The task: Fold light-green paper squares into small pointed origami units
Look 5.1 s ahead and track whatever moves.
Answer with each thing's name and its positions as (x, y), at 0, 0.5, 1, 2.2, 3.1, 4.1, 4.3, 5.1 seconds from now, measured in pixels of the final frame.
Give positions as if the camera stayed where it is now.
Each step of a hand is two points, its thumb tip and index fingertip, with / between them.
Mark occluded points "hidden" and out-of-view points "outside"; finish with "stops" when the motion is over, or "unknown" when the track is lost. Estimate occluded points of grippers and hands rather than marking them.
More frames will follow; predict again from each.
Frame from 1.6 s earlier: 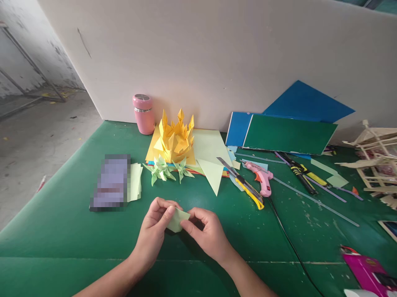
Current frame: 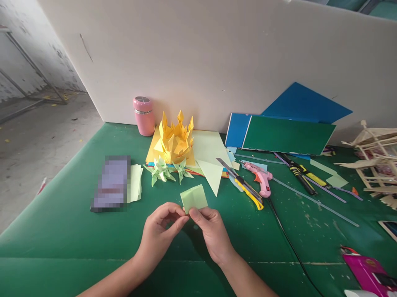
folded light-green paper square: (194, 200) (193, 201) (193, 202) (191, 202) (194, 205) (192, 205) (193, 203) (185, 205)
left hand: (186, 216)/(184, 219) (182, 217)/(182, 221) (185, 214)/(183, 219) (186, 212)/(179, 215) (179, 214)/(178, 214) (179, 214)/(175, 217) (179, 211)/(171, 213) (179, 211)/(174, 203)
right hand: (189, 208)/(187, 220) (187, 210)/(188, 229) (187, 211)/(190, 232) (187, 209)/(185, 211) (186, 211)/(186, 213) (184, 212)/(186, 218) (187, 210)/(189, 218) (190, 209)/(195, 202)

